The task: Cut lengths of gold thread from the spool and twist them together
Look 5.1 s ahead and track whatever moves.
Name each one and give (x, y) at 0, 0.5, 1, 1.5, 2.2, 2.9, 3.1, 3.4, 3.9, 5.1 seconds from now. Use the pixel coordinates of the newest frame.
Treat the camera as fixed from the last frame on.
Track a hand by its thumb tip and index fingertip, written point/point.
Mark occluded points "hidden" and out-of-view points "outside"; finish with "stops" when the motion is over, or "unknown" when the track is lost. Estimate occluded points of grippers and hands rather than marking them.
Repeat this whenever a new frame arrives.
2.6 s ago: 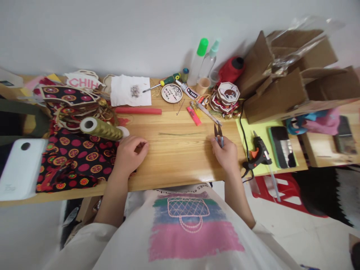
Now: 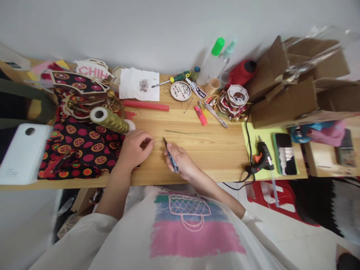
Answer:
blue thread snips: (172, 157) (171, 157) (171, 158) (194, 158) (210, 156) (207, 151) (208, 151) (201, 156) (199, 154) (198, 147)
left hand: (152, 140)/(151, 144) (151, 141)/(151, 144) (151, 140)/(150, 144) (164, 154)/(162, 142) (169, 153)/(165, 139) (169, 149)/(166, 135) (169, 148)/(166, 135) (175, 152)/(174, 138) (178, 150)/(176, 136) (185, 151)/(188, 138)
right hand: (167, 142)/(166, 154) (166, 144)/(166, 155) (165, 143)/(165, 156) (197, 148)/(186, 157) (214, 156)/(211, 143) (213, 151)/(212, 139) (214, 152)/(212, 139) (205, 155)/(203, 142) (205, 154)/(203, 140) (205, 148)/(204, 135)

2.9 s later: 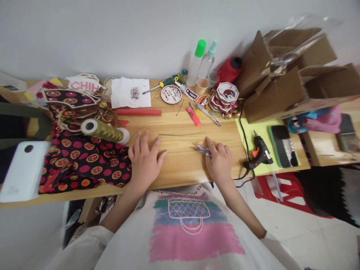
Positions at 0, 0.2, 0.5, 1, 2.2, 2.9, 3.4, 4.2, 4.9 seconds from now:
blue thread snips: (204, 151) (205, 151) (197, 156) (196, 154) (194, 148) (195, 147) (197, 145) (195, 144) (203, 143)
bundle of cut gold threads: (180, 135) (180, 135) (180, 135) (180, 135) (180, 135) (180, 135) (180, 135) (185, 137) (189, 139)
left hand: (165, 152)/(161, 139) (164, 152)/(160, 139) (170, 154)/(169, 141) (173, 153)/(170, 139) (181, 153)/(182, 139) (183, 151)/(183, 137) (184, 151)/(186, 141) (189, 158)/(188, 145) (187, 155)/(184, 146)
right hand: (209, 150)/(207, 139) (210, 151)/(207, 138) (202, 155)/(199, 142) (201, 154)/(198, 140) (201, 148)/(199, 135) (202, 148)/(200, 136) (204, 148)/(202, 140) (202, 147)/(201, 137) (206, 148)/(204, 138)

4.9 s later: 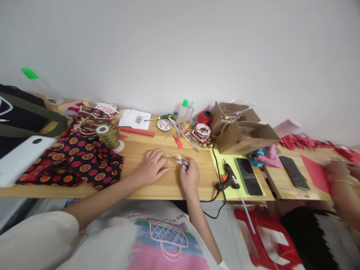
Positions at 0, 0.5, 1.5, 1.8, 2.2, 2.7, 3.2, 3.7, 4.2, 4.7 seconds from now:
blue thread snips: (183, 163) (184, 164) (185, 165) (185, 165) (184, 164) (185, 164) (184, 164) (185, 164) (199, 162) (200, 164)
bundle of cut gold threads: (172, 157) (171, 158) (171, 160) (171, 160) (170, 160) (169, 161) (169, 161) (169, 160) (168, 161) (166, 162)
left hand: (168, 169)/(167, 163) (166, 165)/(166, 160) (162, 161)/(164, 161) (161, 161)/(163, 162) (160, 161)/(163, 163) (155, 162)/(162, 151) (156, 161)/(163, 152) (157, 161)/(162, 153) (156, 160)/(161, 156) (158, 161)/(161, 159)
right hand: (185, 166)/(184, 158) (186, 167)/(184, 160) (187, 168)/(184, 162) (187, 167)/(184, 162) (186, 167)/(183, 162) (186, 167)/(183, 162) (186, 166)/(183, 162) (186, 166)/(184, 162) (197, 164)/(202, 160) (168, 165)/(166, 162)

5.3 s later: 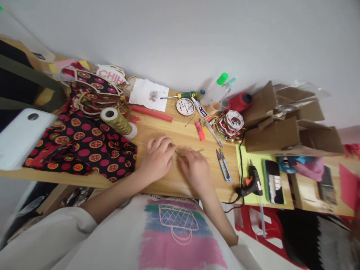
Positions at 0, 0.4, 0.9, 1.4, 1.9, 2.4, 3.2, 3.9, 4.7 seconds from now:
left hand: (170, 155)/(176, 149) (170, 159)/(175, 151) (169, 159)/(171, 146) (168, 159)/(166, 140) (168, 161)/(168, 142) (169, 163)/(170, 145) (167, 158)/(167, 141) (165, 159)/(165, 142) (165, 156)/(160, 138)
right hand: (181, 159)/(180, 152) (175, 167)/(179, 154) stops

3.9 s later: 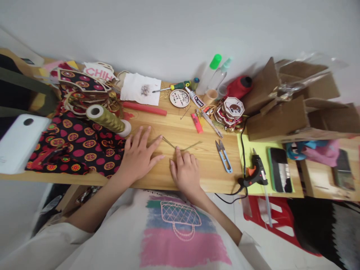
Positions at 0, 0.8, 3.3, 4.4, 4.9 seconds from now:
bundle of cut gold threads: (179, 149) (179, 150) (190, 141) (178, 144) (178, 145)
left hand: (162, 154)/(161, 137) (161, 152)/(155, 133) (184, 158)/(192, 144) (185, 171)/(189, 149) (184, 170)/(188, 149)
right hand: (172, 161)/(176, 148) (172, 161)/(176, 149) (122, 99)/(127, 103) unknown

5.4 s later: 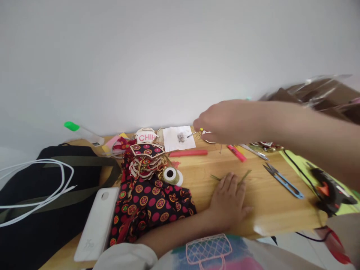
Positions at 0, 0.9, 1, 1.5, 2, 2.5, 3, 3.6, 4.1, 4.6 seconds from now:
bundle of cut gold threads: (231, 181) (231, 180) (231, 180) (231, 179) (230, 179) (218, 178) (219, 179) (229, 180) (217, 178) (218, 179)
white paper tissue: (178, 138) (176, 131) (175, 131) (179, 132) (178, 130) (178, 132) (187, 131) (186, 133) (186, 133) (183, 126)
right hand: (201, 124)/(202, 126) (175, 143)/(173, 143) (176, 141)/(176, 140) (186, 139)/(185, 139) (182, 134)/(179, 134) (181, 145)/(181, 144) (190, 144)/(186, 142) (211, 120)/(212, 119) (202, 149)/(194, 146) (181, 139)/(177, 138)

